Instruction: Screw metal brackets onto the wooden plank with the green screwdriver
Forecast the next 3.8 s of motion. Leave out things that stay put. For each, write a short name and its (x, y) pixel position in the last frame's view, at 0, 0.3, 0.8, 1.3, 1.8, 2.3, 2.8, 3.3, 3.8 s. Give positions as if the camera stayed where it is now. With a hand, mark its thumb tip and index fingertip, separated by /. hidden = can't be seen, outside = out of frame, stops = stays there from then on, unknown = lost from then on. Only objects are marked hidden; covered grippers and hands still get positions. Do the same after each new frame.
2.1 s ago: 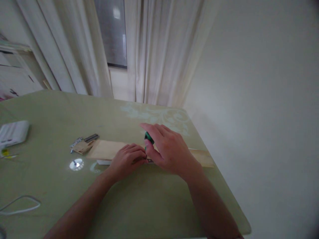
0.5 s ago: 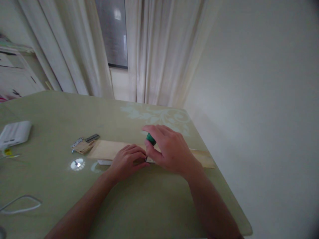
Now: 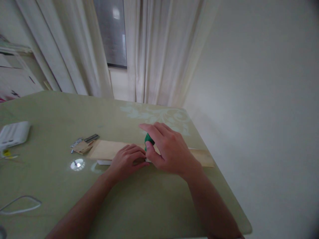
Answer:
small metal bracket: (149, 160) (149, 160) (149, 161) (150, 165) (149, 166) (149, 167) (149, 165) (149, 164) (151, 162)
right hand: (146, 142)/(141, 128) (147, 142)/(142, 130) (147, 140)/(145, 134) (147, 142)/(144, 131) (147, 142)/(144, 134) (143, 142)/(144, 134) (146, 139)/(138, 125) (140, 138)/(142, 121) (143, 134)/(144, 120)

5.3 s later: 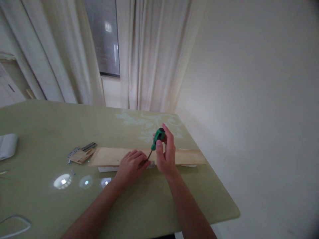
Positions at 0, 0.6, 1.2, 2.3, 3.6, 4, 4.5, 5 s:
green screwdriver: (156, 141) (153, 141) (158, 139) (152, 142) (151, 140) (152, 147) (151, 138) (151, 139)
right hand: (158, 142)/(162, 126) (149, 133)/(151, 133) (152, 136)/(155, 134) (145, 141)/(147, 135) (145, 139)/(142, 130) (150, 136)/(145, 132) (145, 137)/(149, 136) (152, 138)/(147, 133)

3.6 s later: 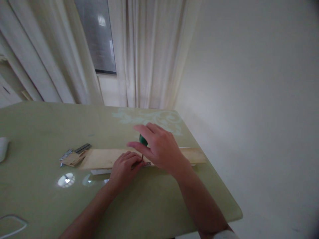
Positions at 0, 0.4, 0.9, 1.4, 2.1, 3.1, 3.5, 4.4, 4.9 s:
green screwdriver: (143, 141) (144, 148) (142, 139) (143, 140) (139, 139) (144, 138) (142, 140) (145, 143) (143, 138)
right hand: (135, 141)/(133, 131) (141, 137)/(136, 133) (135, 138)/(141, 137) (143, 138)/(138, 133) (136, 141)/(130, 130) (140, 141)/(136, 132) (139, 141)/(134, 132) (137, 143)/(139, 135) (144, 137)/(137, 123)

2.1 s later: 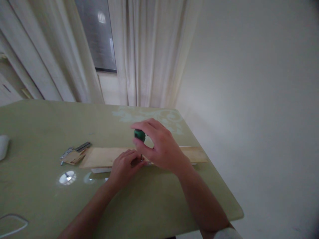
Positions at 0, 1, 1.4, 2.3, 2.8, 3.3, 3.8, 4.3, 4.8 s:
green screwdriver: (140, 137) (145, 137) (143, 138) (146, 141) (144, 137) hidden hidden hidden hidden
right hand: (137, 139)/(130, 128) (141, 140)/(136, 130) (140, 140)/(134, 131) (138, 141)/(140, 133) (145, 136)/(138, 122) (153, 155)/(153, 150) (147, 164)/(149, 163) stops

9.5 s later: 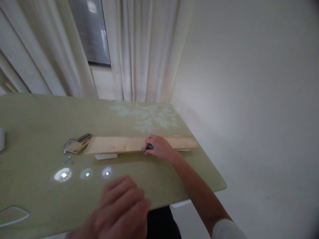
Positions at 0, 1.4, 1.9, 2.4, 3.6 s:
green screwdriver: (150, 147) (155, 151) (175, 153) (173, 162) (191, 156)
long wooden plank: (142, 143) (142, 143) (142, 143) (142, 143) (152, 145)
small metal bracket: (144, 149) (146, 150) (142, 147) (69, 129) (48, 167)
left hand: (141, 205)/(144, 192) (144, 151)/(144, 150) (140, 148)/(141, 147) (73, 129)/(68, 133) (117, 155)/(122, 132)
right hand: (145, 153)/(148, 150) (149, 153)/(149, 152) (180, 132)/(176, 127) (185, 154)/(181, 156) (183, 156)/(182, 147)

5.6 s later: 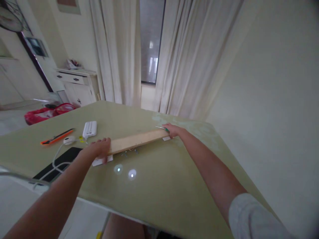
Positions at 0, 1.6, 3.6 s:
green screwdriver: (165, 129) (189, 155) (186, 156)
long wooden plank: (136, 140) (127, 142) (127, 142)
left hand: (106, 163)/(111, 143) (186, 153)/(189, 149) (186, 159)/(180, 159)
right hand: (164, 133)/(162, 127) (189, 151)/(187, 152) (187, 149)/(187, 148)

